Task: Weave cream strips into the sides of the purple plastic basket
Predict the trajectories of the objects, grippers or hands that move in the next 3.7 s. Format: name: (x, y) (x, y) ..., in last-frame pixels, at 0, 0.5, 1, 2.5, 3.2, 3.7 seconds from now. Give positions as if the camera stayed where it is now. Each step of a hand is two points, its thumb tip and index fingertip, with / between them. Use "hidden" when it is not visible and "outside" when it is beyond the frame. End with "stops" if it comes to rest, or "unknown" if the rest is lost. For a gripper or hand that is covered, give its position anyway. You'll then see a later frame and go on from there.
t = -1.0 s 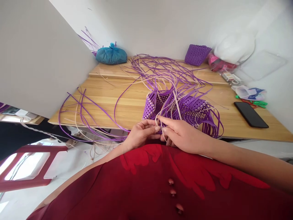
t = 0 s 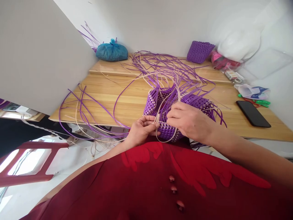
cream plastic strip: (169, 122) (177, 109) (179, 109) (183, 108) (170, 108) (172, 118)
left hand: (163, 125)/(155, 120) (162, 127)/(155, 117) (163, 127)/(159, 125) (164, 117)/(158, 123) (162, 124)/(157, 125) (162, 125)/(157, 125)
right hand: (172, 120)/(171, 127) (164, 115)/(164, 119) (169, 126)/(169, 129) (176, 135)/(168, 135) (161, 118)/(161, 120) (173, 126)/(173, 131)

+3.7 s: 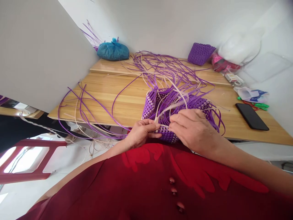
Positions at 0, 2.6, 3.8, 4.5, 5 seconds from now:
purple woven basket with cream stripes: (176, 111) (177, 119) (179, 118) (181, 111) (180, 111)
cream plastic strip: (172, 119) (161, 118) (159, 128) (161, 117) (159, 124)
cream plastic strip: (160, 107) hidden (138, 107) (129, 118) (126, 119)
left hand: (162, 126)/(157, 126) (162, 127)/(156, 127) (160, 127)/(157, 127) (161, 120)/(154, 121) (160, 119)/(154, 121)

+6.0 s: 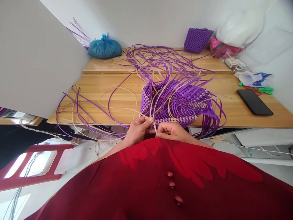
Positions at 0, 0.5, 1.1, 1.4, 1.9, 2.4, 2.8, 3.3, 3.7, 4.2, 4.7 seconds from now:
cream plastic strip: (155, 123) (155, 109) (175, 75) (158, 104) (168, 98) (188, 87) (185, 70) (182, 69) (162, 90) (161, 96) (162, 96)
cream plastic strip: (126, 109) (126, 111) (127, 117) (127, 110) (162, 96) (170, 91) (180, 74) (174, 72) (159, 93) hidden hidden
left hand: (157, 118)/(152, 122) (158, 121)/(153, 123) (159, 123)/(157, 119) (155, 118)/(153, 107) (156, 117)/(153, 114) (155, 113)/(154, 115) (155, 114)/(156, 117) (154, 113)/(156, 116) (155, 111)/(156, 114) (156, 111)/(153, 115) (159, 116)/(154, 117)
right hand: (156, 135)/(162, 137) (154, 113)/(157, 117) (174, 71)/(180, 76) (155, 108)/(160, 112) (174, 87)/(175, 89) (207, 85)/(204, 85) (194, 58)/(193, 61) (189, 38)/(192, 34) (173, 80)/(160, 78) (163, 109)/(161, 102) (159, 100)/(152, 99)

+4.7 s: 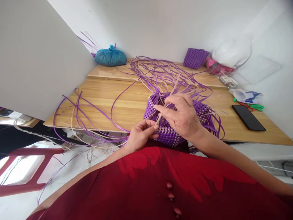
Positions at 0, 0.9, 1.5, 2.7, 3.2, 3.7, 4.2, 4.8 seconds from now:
cream plastic strip: (165, 107) (155, 125) (156, 124) (160, 128) (161, 132) (163, 131) (169, 126) (157, 124)
left hand: (161, 127)/(156, 126) (162, 131)/(158, 133) (160, 130)/(156, 131) (161, 127)/(155, 129) (161, 126)/(154, 128) (161, 124)/(154, 128) (161, 121)/(154, 125) (159, 125)/(153, 128)
right hand: (162, 111)/(156, 109) (160, 134)/(151, 120) (159, 117)/(157, 122) (161, 128)/(164, 135) (165, 132)/(161, 141) (168, 133)/(165, 137) (157, 155)/(157, 150) (161, 120)/(160, 123)

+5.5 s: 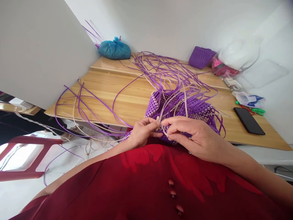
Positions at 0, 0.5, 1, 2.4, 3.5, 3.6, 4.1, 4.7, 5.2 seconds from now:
purple woven basket with cream stripes: (179, 113) (177, 116) (177, 117) (178, 119) (179, 119) (179, 120) (180, 119) (180, 117) (181, 112)
cream plastic strip: (165, 130) (159, 122) (159, 121) (165, 112) (156, 128) (155, 128) (156, 127) (157, 124) (157, 122)
cream plastic strip: hidden hidden hidden (131, 111) (135, 100) (135, 100) (137, 103) (128, 118) (128, 118)
left hand: (163, 123)/(157, 125) (163, 124)/(156, 126) (163, 125)/(158, 126) (160, 125)/(156, 127) (158, 126)/(155, 126) (157, 124)/(154, 124) (157, 123)/(154, 123) stops
right hand: (171, 133)/(169, 138) (161, 123)/(162, 119) (163, 120)/(155, 118) (156, 101)/(162, 101) (147, 121)/(150, 120) (146, 120)/(150, 120) (146, 116)/(147, 119) (157, 118)/(154, 121) (158, 128)/(159, 128)

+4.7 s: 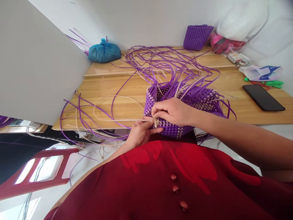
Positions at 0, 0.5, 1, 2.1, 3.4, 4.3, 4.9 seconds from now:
cream plastic strip: (156, 122) (156, 119) (157, 124) (158, 126) (159, 126) (178, 64) (158, 94)
cream plastic strip: (126, 120) (125, 120) (124, 121) (128, 112) (127, 120) stops
right hand: (155, 115)/(153, 118) (157, 126)/(159, 125) (159, 133)/(163, 135) (160, 136)/(163, 137) (161, 122)/(158, 122) (157, 76)/(159, 87) (152, 98)/(158, 106)

